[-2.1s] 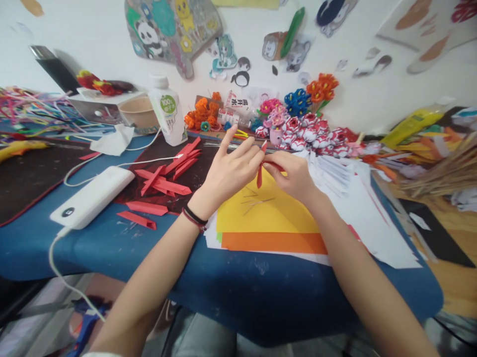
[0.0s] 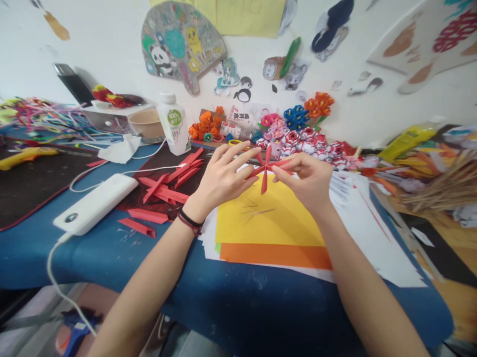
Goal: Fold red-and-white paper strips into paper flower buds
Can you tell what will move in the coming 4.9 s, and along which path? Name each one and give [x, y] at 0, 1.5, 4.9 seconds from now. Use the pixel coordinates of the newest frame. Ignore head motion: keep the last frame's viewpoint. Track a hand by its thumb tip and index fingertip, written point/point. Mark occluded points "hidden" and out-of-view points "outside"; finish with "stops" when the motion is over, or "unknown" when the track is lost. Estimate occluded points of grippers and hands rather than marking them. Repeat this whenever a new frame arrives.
red-and-white folded paper flower: [266, 168] [266, 178] [262, 162]
left hand: [255, 176]/[252, 174] [262, 178]/[262, 185] [257, 162]/[256, 168]
right hand: [272, 169]/[280, 172] [264, 172]/[267, 188] [272, 151]/[260, 152]

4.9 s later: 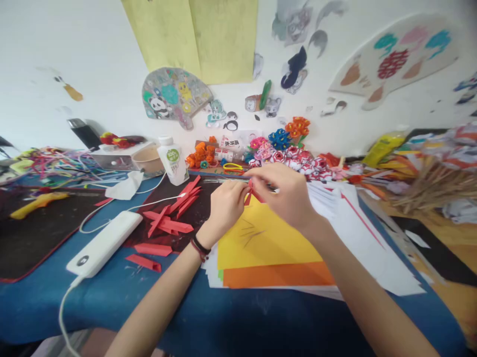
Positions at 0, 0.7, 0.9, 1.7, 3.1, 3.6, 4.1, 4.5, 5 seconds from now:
red-and-white folded paper flower: [250, 189] [262, 204] [261, 206] [261, 211] [261, 203] stops
left hand: [247, 188]/[248, 193] [257, 204]/[259, 206] [259, 206]/[257, 208] [255, 205]/[256, 203] [259, 203]/[254, 201] [258, 202]/[252, 203] [262, 204]/[257, 202] [262, 203]/[255, 201] [260, 202]/[252, 201]
right hand: [255, 183]/[247, 183] [266, 199]/[264, 202] [266, 201]/[262, 204] [267, 204]/[267, 207] [265, 200]/[264, 189] [258, 209]/[260, 201] [265, 205]/[262, 204] [267, 202]/[270, 197] [269, 204]/[270, 206]

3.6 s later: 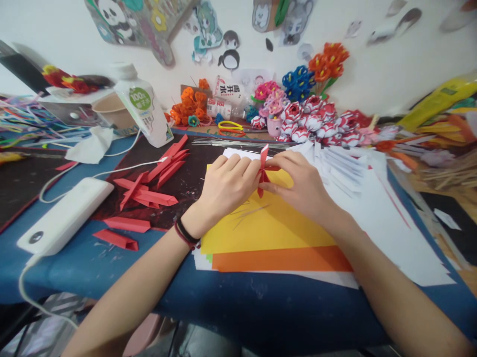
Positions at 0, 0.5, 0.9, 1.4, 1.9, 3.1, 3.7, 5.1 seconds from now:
red-and-white folded paper flower: [263, 170] [266, 172] [270, 170] [268, 171] [271, 173] [263, 179] [269, 181] [276, 176]
left hand: [261, 171]/[252, 172] [267, 174]/[259, 172] [267, 173]/[256, 170] [265, 172]/[253, 170] [262, 172]/[256, 174] [256, 179]/[254, 184] [267, 183]/[265, 191] [282, 180]/[266, 193]
right hand: [260, 180]/[263, 171] [271, 176]/[266, 174] [275, 172]/[280, 165] [276, 175]/[278, 178] [282, 170]/[281, 176] [269, 178]/[264, 180] [268, 180]/[268, 181] [271, 177]/[273, 193]

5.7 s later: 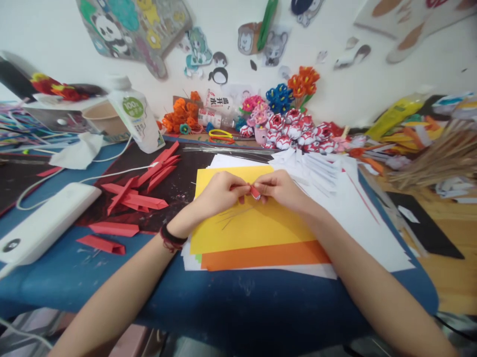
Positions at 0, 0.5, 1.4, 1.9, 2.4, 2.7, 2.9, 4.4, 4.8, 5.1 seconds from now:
red-and-white folded paper flower: [255, 191] [256, 189] [250, 174] [253, 173] [252, 167] [259, 175] [258, 178] [249, 178] [254, 176] [254, 175]
left hand: [249, 189]/[245, 201] [243, 187]/[248, 196] [244, 177]/[249, 174] [245, 177]/[250, 173] [244, 176]/[246, 165] [247, 177]/[250, 172] [249, 180]/[251, 175] [244, 182]/[247, 181] [250, 179]/[253, 182] [247, 179]/[247, 185]
right hand: [251, 187]/[259, 198] [257, 187]/[255, 196] [259, 176]/[250, 174] [262, 171]/[259, 151] [258, 171]/[263, 158] [257, 175]/[263, 151] [257, 177]/[255, 161] [251, 181]/[247, 176] [258, 178]/[252, 177] [258, 180]/[251, 178]

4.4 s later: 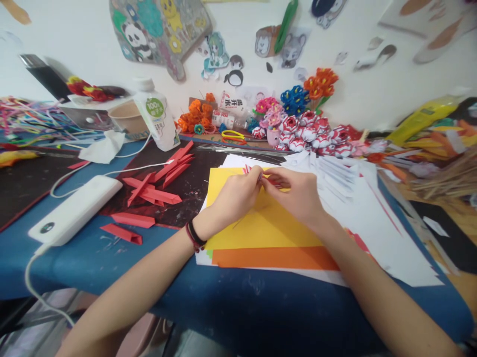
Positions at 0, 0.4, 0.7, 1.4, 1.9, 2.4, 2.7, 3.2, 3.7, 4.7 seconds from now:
red-and-white folded paper flower: [262, 178] [267, 176] [267, 175] [267, 179] [261, 176] [261, 178] [261, 178] [264, 178] [269, 185] [281, 205]
left hand: [256, 182]/[260, 181] [263, 179]/[266, 183] [260, 179]/[259, 185] [258, 179]/[260, 180] [260, 189]/[258, 191] [264, 191]/[260, 193] [261, 191]/[261, 192] [261, 183]/[260, 184] [261, 179]/[262, 183] [275, 185]/[269, 196]
right hand: [264, 181]/[260, 176] [271, 179]/[265, 177] [271, 180]/[264, 178] [273, 180]/[263, 181] [274, 184]/[265, 190] [280, 189]/[274, 196] [280, 191]/[275, 196] [270, 184]/[271, 185] [269, 185]/[270, 187] [277, 193]/[257, 181]

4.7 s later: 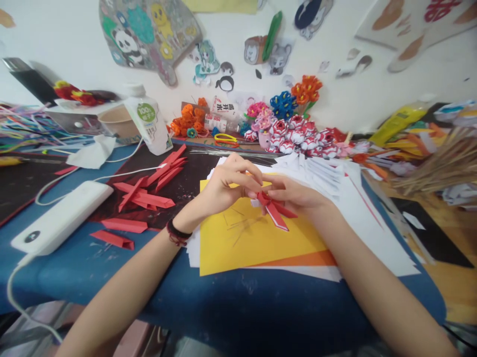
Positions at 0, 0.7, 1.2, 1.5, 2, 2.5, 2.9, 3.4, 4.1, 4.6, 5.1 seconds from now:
red-and-white folded paper flower: [271, 205] [257, 187] [259, 184] [263, 182] [264, 178] [261, 178] [263, 178] [261, 178] [265, 187] [261, 182] [260, 192]
left hand: [264, 186]/[259, 197] [246, 174]/[239, 182] [247, 173]/[238, 186] [255, 180]/[246, 192] [260, 184]/[250, 194] [254, 175]/[243, 181] [255, 180]/[248, 196] [253, 177]/[246, 186] [247, 163]/[245, 160] [247, 171]/[248, 177] [249, 177]/[252, 185]
right hand: [266, 194]/[248, 183] [251, 187]/[254, 163] [250, 184]/[254, 185] [250, 181]/[255, 186] [250, 179]/[256, 184] [254, 176]/[255, 179] [251, 179]/[255, 183] [255, 175]/[256, 183] [261, 177]/[250, 193] [268, 165]/[265, 174] [258, 187]/[259, 179]

